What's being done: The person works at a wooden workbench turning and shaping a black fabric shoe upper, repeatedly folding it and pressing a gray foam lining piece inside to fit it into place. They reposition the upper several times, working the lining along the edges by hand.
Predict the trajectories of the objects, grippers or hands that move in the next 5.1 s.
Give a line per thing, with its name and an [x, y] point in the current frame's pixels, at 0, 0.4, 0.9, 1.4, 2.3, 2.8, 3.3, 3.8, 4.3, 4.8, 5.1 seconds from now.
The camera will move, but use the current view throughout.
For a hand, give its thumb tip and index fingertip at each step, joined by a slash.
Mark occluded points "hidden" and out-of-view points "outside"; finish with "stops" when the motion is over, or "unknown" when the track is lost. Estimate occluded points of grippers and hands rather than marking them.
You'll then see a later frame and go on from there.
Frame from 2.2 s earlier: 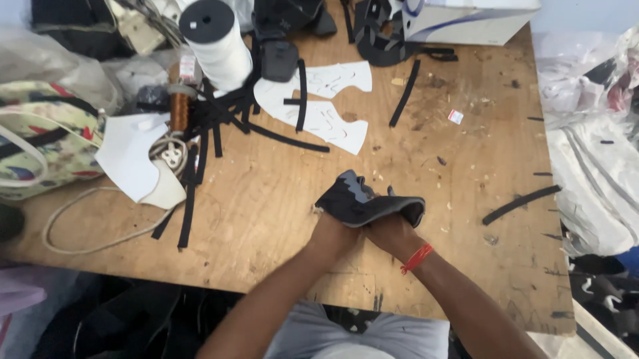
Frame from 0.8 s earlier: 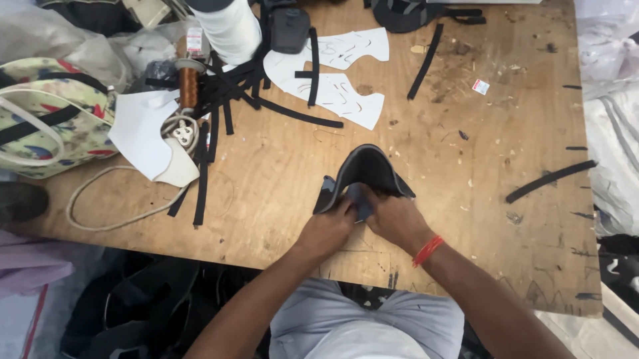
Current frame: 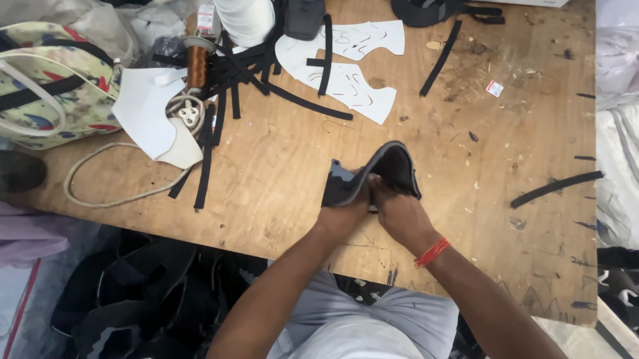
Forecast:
black shoe upper with gray lining: [371, 176] [377, 176] [380, 192] [375, 177] [365, 155] [324, 171] [333, 183] [334, 179] [334, 169] [338, 174] [342, 175]
left hand: [366, 187]/[367, 179] [376, 183]/[378, 173] [370, 184]/[385, 166] [358, 226]/[359, 226] [371, 185]/[367, 185] [339, 180]/[337, 173] [350, 198]/[354, 167] [360, 173]/[358, 161] [360, 172]/[358, 173] [358, 178]/[360, 175] [349, 186]/[354, 178]
right hand: [382, 200]/[372, 180] [384, 199]/[381, 185] [395, 206]/[378, 179] [388, 200]/[381, 186] [358, 205]/[356, 179] [353, 182]/[354, 179] [361, 200]/[349, 181] [373, 196]/[365, 184] [367, 196]/[365, 187] [364, 203]/[365, 195] [364, 204]/[363, 195]

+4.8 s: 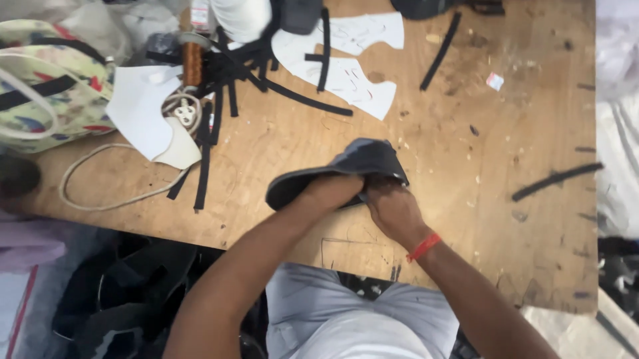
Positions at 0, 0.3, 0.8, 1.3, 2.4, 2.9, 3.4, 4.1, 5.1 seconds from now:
black shoe upper with gray lining: [341, 171] [346, 171] [347, 180] [346, 177] [366, 186] [372, 178] [379, 183] [376, 180] [378, 185]
left hand: [362, 174]/[363, 171] [353, 182]/[357, 174] [350, 210]/[352, 173] [364, 238]/[359, 215] [350, 202]/[351, 185] [342, 192]/[344, 179] [352, 190]/[367, 171] [343, 199]/[346, 185] [352, 212]/[361, 193]
right hand: [368, 199]/[369, 191] [368, 200]/[366, 191] [352, 233]/[360, 191] [345, 204]/[340, 190] [341, 231]/[339, 213] [362, 192]/[355, 173] [360, 199]/[360, 170] [374, 184]/[367, 168] [386, 192]/[378, 180]

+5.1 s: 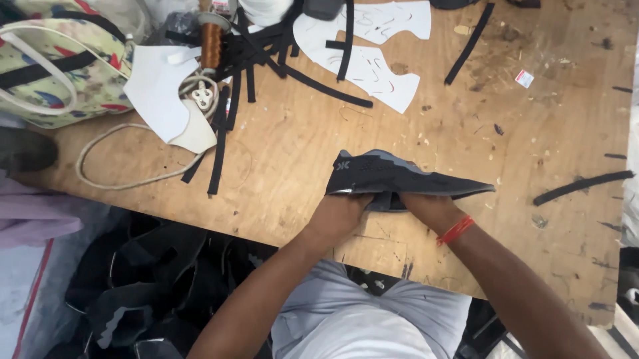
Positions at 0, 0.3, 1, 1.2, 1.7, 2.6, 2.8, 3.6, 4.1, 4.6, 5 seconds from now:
black shoe upper with gray lining: [395, 178] [398, 185] [404, 174] [406, 180] [407, 180] [408, 190] [398, 203] [416, 259] [267, 230] hidden hidden
left hand: [367, 205]/[377, 186] [379, 223]/[372, 192] [399, 244]/[391, 190] [387, 265]/[394, 211] [406, 259]/[394, 207] [379, 245]/[354, 213] [404, 268]/[386, 231] [414, 325]/[398, 281] [273, 322]/[250, 285] [259, 170]/[268, 161] [363, 114]/[359, 116]
right hand: [402, 186]/[395, 173] [401, 192]/[393, 174] [405, 195]/[394, 182] [397, 197]/[390, 179] [391, 194]/[388, 176] [417, 218]/[410, 185] [425, 226]/[414, 198] [499, 259]/[434, 236] [378, 249]/[374, 244] [385, 157]/[378, 171] outside

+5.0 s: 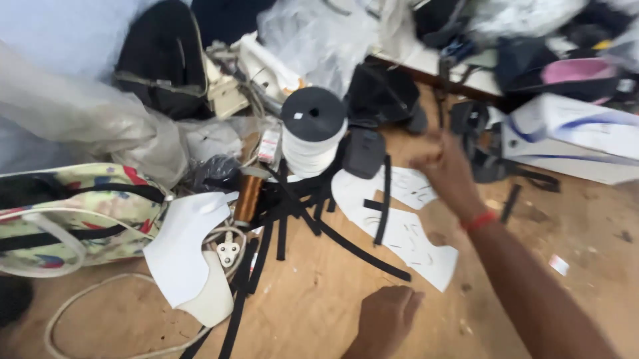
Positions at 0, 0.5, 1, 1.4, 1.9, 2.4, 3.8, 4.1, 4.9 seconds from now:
black shoe upper with gray lining: [381, 95] [433, 93] outside outside outside outside [472, 327] [479, 330] [469, 340]
left hand: [422, 296]/[415, 295] [417, 288]/[395, 249] outside outside outside outside outside/[442, 347] outside/[466, 345] outside
right hand: [411, 160]/[432, 136] [457, 142]/[461, 132] outside outside outside outside outside/[479, 357] outside outside

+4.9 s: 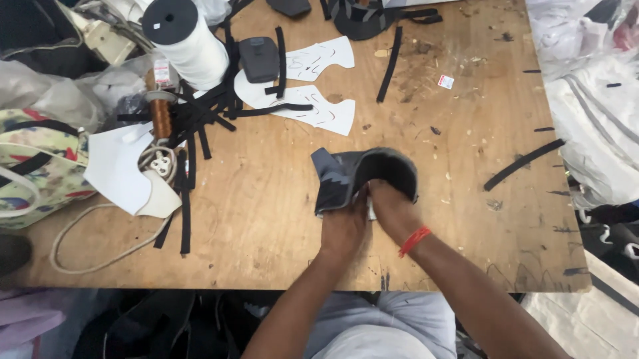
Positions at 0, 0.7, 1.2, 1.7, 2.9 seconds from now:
black shoe upper with gray lining: [365, 177] [371, 156] [363, 182] [365, 191] [365, 197]
left hand: [364, 207]/[364, 187] [370, 217]/[363, 188] [369, 207]/[363, 191] [367, 214]/[367, 187] [348, 223]/[356, 213]
right hand: [368, 194]/[369, 196] [368, 179]/[371, 179] [368, 190]/[360, 196] [368, 201]/[363, 176] [375, 207]/[367, 189]

